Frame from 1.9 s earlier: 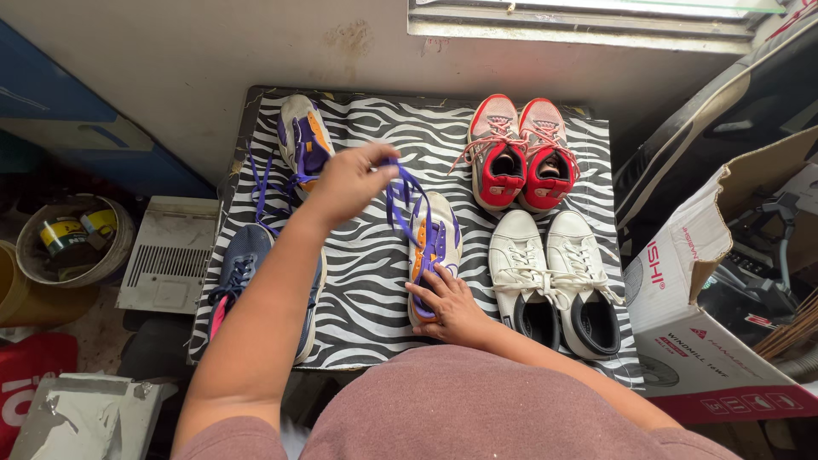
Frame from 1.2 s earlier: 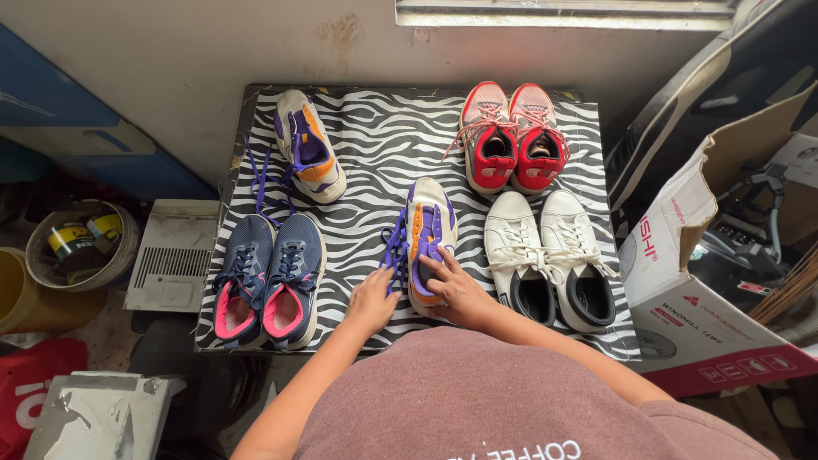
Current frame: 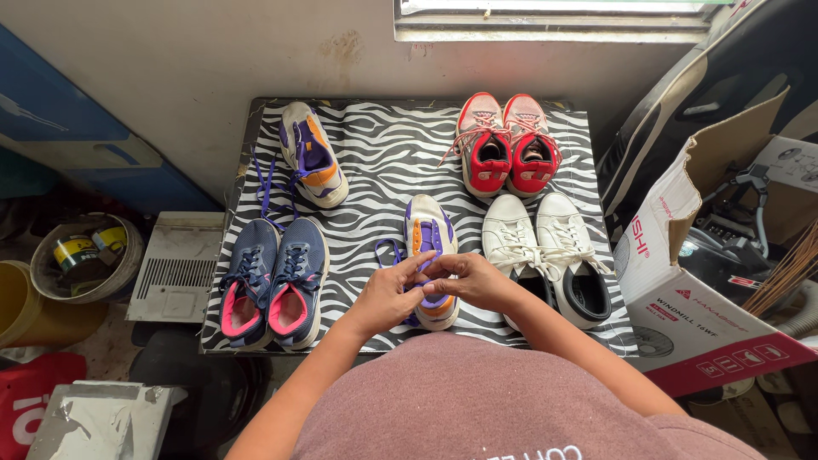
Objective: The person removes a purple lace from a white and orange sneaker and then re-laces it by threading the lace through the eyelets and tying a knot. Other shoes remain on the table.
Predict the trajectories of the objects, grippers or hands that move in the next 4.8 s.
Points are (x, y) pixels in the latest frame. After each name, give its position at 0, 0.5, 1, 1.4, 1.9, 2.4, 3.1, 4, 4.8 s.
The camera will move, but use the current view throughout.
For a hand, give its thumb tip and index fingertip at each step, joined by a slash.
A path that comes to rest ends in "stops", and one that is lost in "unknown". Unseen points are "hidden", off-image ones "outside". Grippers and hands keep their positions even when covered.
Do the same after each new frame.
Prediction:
purple shoelace: (399, 262) (407, 275) (416, 260) (415, 257) (414, 273) (427, 290) (370, 278) (378, 280) (383, 279)
left hand: (424, 289)/(434, 251) (425, 283)/(432, 271) (385, 271)/(389, 268) (374, 271)/(380, 270) (386, 295)/(387, 291) (402, 317)/(406, 319) (287, 241)/(274, 219) (424, 300)/(423, 297) (426, 300)/(425, 296)
right hand: (427, 289)/(422, 281) (438, 280)/(440, 276) (491, 234)/(491, 233) (516, 219)/(513, 217) (513, 220)/(513, 218) (478, 213)/(471, 204) (429, 260)/(428, 244) (434, 278)/(431, 268) (438, 279)/(434, 272)

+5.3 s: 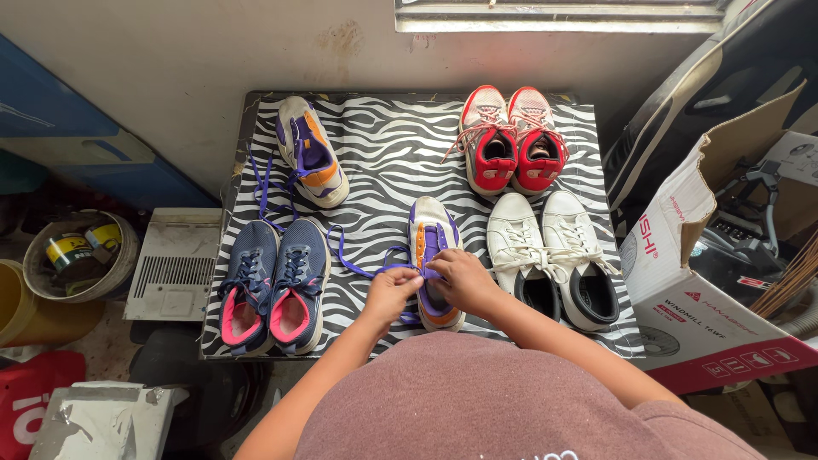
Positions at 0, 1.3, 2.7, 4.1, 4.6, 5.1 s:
purple shoelace: (383, 270) (396, 299) (387, 297) (388, 296) stops
left hand: (422, 279)/(423, 278) (413, 267)/(413, 262) (414, 227)/(412, 229) (418, 232)/(416, 228) stops
right hand: (431, 283)/(426, 268) (422, 269)/(421, 262) (425, 237)/(424, 233) stops

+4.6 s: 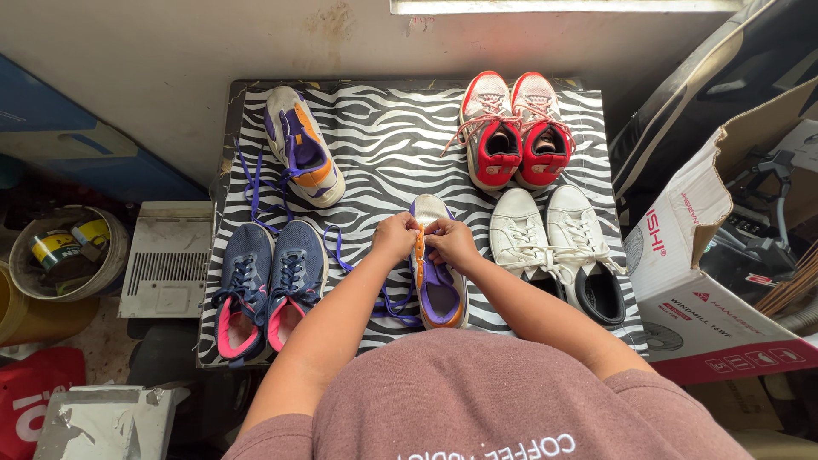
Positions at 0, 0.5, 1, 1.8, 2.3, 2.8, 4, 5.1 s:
purple shoelace: (391, 303) (393, 304) (392, 305) (392, 308) (395, 308) (396, 307) (467, 219) (461, 211)
left hand: (418, 232)/(415, 229) (420, 232)/(416, 231) (423, 241)/(423, 228) (422, 248)/(420, 229) (422, 246)/(422, 231) (421, 245)/(421, 229) (422, 245)/(423, 229) (426, 233)/(430, 225)
right hand: (424, 238)/(425, 235) (428, 237)/(428, 237) (430, 237)/(429, 233) (429, 237)/(424, 234) (434, 237)/(430, 236) (445, 234)/(441, 233) (622, 157)/(620, 153) (566, 166)/(564, 163)

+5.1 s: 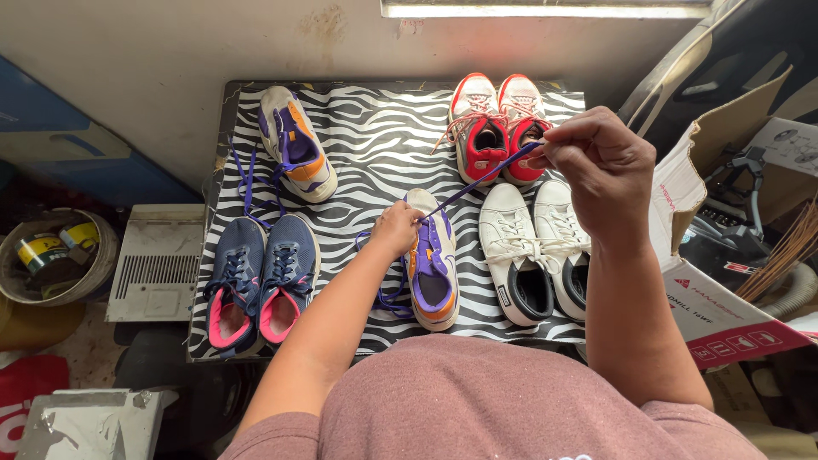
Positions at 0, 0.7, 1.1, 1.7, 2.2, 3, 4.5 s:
purple shoelace: (454, 198) (469, 182) (491, 173) (489, 154) (372, 260) (371, 246) (373, 245)
left hand: (419, 225)/(423, 217) (469, 194)/(469, 193) (492, 168)/(498, 166) (480, 171)/(493, 162) (406, 147)/(416, 140) (424, 222)/(420, 225) (425, 227)/(422, 230)
right hand: (552, 144)/(551, 140) (565, 135)/(553, 130) (536, 127)/(526, 118) (508, 126)/(500, 119) (429, 193)/(434, 189) (437, 228)/(434, 226) (439, 226)/(435, 226)

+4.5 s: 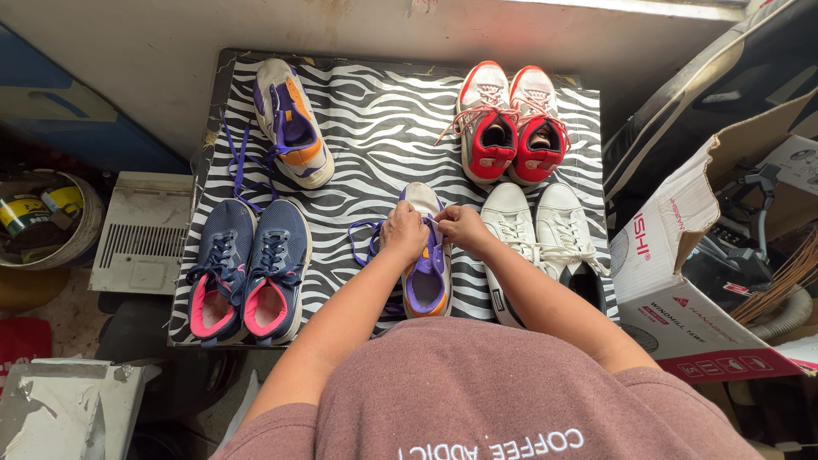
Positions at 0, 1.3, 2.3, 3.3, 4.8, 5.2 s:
purple shoelace: (368, 240) (369, 239) (370, 242) (417, 220) stops
left hand: (424, 226)/(420, 228) (424, 221)/(422, 222) (429, 224)/(425, 222) (415, 235)/(404, 218) (403, 233)/(396, 218) (396, 219)/(392, 224)
right hand: (438, 225)/(433, 224) (434, 224)/(432, 220) (435, 214)/(436, 217) (436, 225)/(437, 211) (438, 226)/(435, 235) (453, 223)/(451, 228)

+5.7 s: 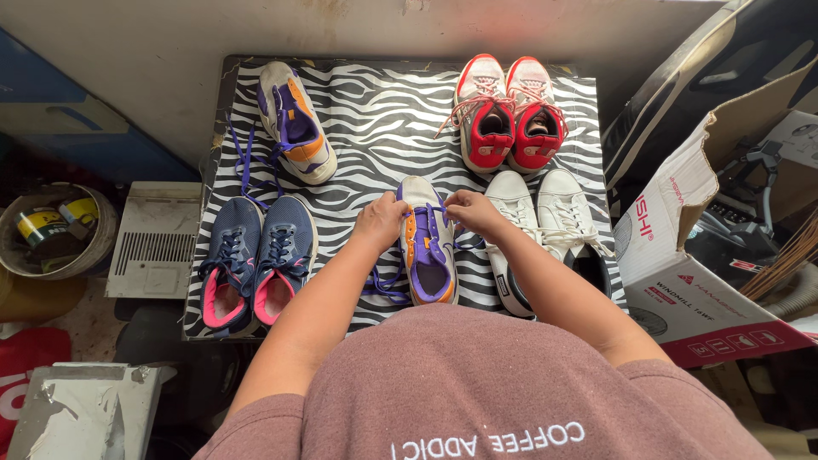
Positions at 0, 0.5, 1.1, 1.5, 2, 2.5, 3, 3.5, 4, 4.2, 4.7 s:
purple shoelace: (423, 210) (421, 211) (421, 213) (405, 218) (390, 217) (383, 221) (380, 220) (366, 232) (364, 232) (363, 234) (375, 226)
left hand: (403, 215)/(406, 210) (405, 204)/(397, 211) (408, 214)/(401, 218) (380, 227)/(379, 230) (355, 229)/(365, 228) (320, 173)/(338, 174) (354, 184)/(346, 181) (452, 271)/(437, 236) (455, 278)/(432, 244) stops
right hand: (445, 209)/(444, 209) (432, 214)/(440, 215) (446, 206)/(448, 214) (449, 216)/(446, 219) (469, 202)/(456, 202) (511, 157)/(495, 162) (462, 190)/(489, 192) (428, 216)/(431, 210) (437, 215)/(435, 217) (447, 210)/(444, 210) (459, 206)/(463, 209)

